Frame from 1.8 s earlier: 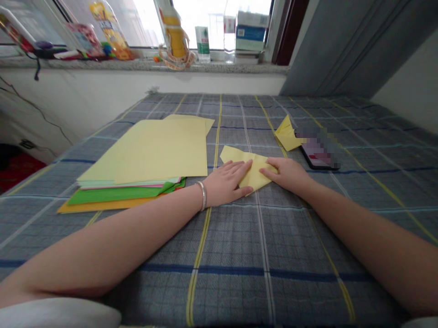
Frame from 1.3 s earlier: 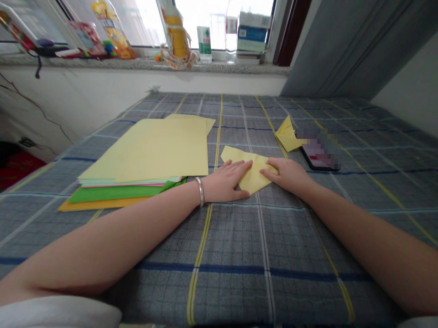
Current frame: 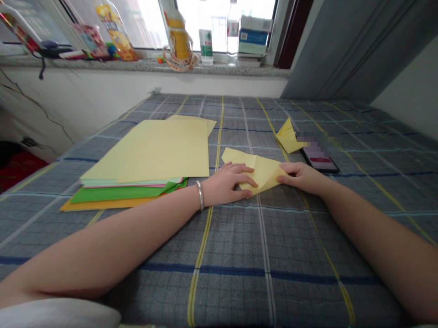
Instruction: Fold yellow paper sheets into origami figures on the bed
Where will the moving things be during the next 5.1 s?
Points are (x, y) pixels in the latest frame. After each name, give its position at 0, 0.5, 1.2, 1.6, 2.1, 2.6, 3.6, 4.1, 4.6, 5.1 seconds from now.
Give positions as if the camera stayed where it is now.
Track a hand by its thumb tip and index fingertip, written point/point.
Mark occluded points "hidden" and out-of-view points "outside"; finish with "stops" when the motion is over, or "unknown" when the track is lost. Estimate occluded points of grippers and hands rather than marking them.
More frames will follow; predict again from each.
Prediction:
left hand: (251, 192)/(256, 188) (248, 197)/(256, 169) (246, 196)/(257, 175) (253, 188)/(253, 177) (253, 191)/(255, 173) (255, 187)/(257, 171) (258, 194)/(258, 170) (254, 197)/(256, 167) stops
right hand: (274, 179)/(279, 186) (267, 173)/(273, 179) (265, 171)/(269, 176) (265, 170)/(271, 176) (264, 171)/(271, 176) (264, 171)/(270, 175) (271, 198)/(257, 195) (274, 194)/(264, 194) (284, 188)/(278, 190) (290, 183)/(287, 186)

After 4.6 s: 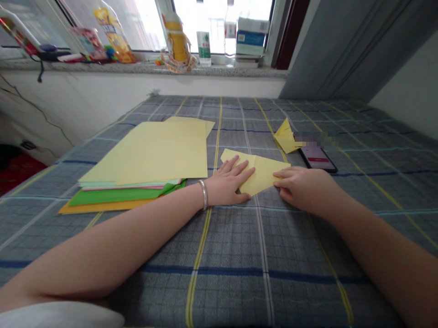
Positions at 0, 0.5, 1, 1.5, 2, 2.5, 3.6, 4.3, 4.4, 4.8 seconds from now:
partly folded yellow paper: (257, 172) (257, 173) (256, 172) (253, 173) (256, 168) (255, 167) (253, 165) (252, 156) (257, 155) (257, 160)
left hand: (248, 198)/(253, 169) (246, 198)/(252, 169) (242, 198)/(250, 170) (241, 197)/(251, 160) (253, 197)/(255, 188) (260, 186)/(250, 186) (248, 178)/(242, 180) (246, 173)/(241, 175) (248, 175)/(243, 177) (243, 174)/(243, 175)
right hand: (282, 188)/(277, 190) (288, 183)/(286, 186) (292, 181)/(293, 186) (268, 192)/(263, 186) (264, 184)/(265, 185) (262, 183)/(259, 184) (289, 170)/(284, 170) (277, 176)/(275, 169) (279, 174)/(275, 171) (270, 180)/(267, 180)

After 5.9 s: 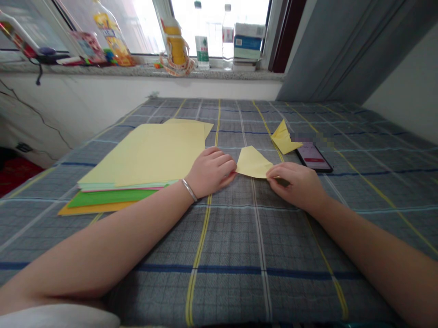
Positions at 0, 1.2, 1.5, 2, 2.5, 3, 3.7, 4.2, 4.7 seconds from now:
partly folded yellow paper: (252, 163) (259, 177) (258, 180) (248, 182) (247, 181) (242, 185) (250, 187) (250, 188) (247, 190)
left hand: (237, 172)/(232, 171) (227, 158)/(226, 161) (229, 162)/(227, 163) (226, 160)/(230, 159) (224, 156)/(227, 155) (234, 162)/(234, 149) (233, 173)/(237, 162) (240, 181)/(247, 171) (244, 188)/(252, 174)
right hand: (271, 178)/(269, 180) (279, 175)/(268, 163) (278, 175)/(263, 161) (269, 180)/(261, 174) (273, 168)/(268, 154) (269, 174)/(263, 164) (274, 179)/(271, 178) (269, 183)/(261, 177) (260, 200)/(249, 187)

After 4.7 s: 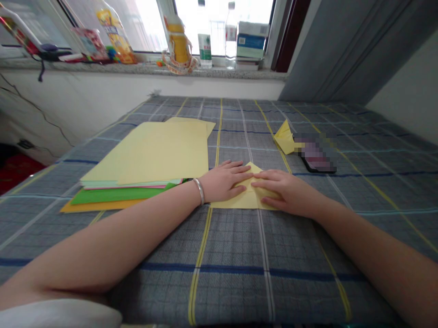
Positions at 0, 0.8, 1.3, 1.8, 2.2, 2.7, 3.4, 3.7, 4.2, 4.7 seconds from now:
partly folded yellow paper: (250, 190) (253, 187) (254, 185) (255, 189) (254, 188) (254, 188) (255, 184) stops
left hand: (246, 188)/(254, 174) (250, 199)/(254, 192) (248, 204)/(257, 194) (242, 189)/(239, 190) (243, 185)/(235, 185) (240, 183)/(238, 180) (243, 189)/(246, 182) (244, 191)/(247, 191) (235, 193)/(225, 193) (239, 179)/(231, 177)
right hand: (263, 200)/(252, 187) (265, 206)/(255, 200) (266, 202)/(255, 200) (270, 191)/(268, 194) (268, 185)/(271, 189) (267, 181)/(267, 183) (270, 192)/(268, 185) (267, 193)/(262, 192) (274, 188)/(273, 191) (271, 175)/(273, 178)

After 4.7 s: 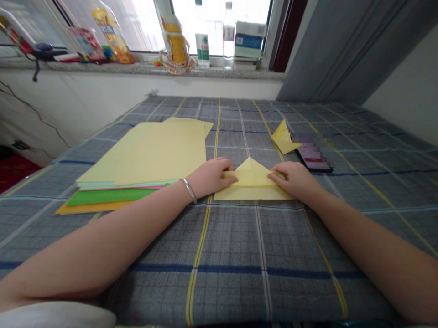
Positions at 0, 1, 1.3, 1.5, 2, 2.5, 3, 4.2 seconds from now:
partly folded yellow paper: (253, 182) (260, 184) stops
left hand: (237, 178)/(229, 176) (249, 199)/(263, 187) unknown
right hand: (269, 175)/(271, 178) (269, 174)/(272, 176) (282, 175)/(290, 180) (285, 181)/(298, 184) (287, 187)/(301, 189) (291, 167)/(292, 169) (265, 178)/(266, 170) (271, 171)/(276, 175)

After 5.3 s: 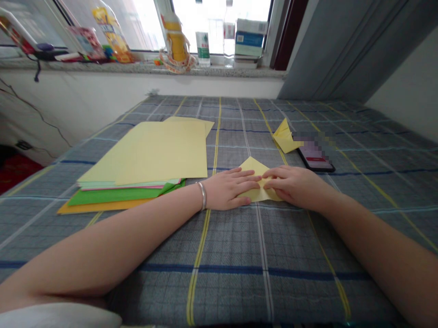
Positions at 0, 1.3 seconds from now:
right hand: (276, 187)/(267, 191) (300, 171)/(295, 177)

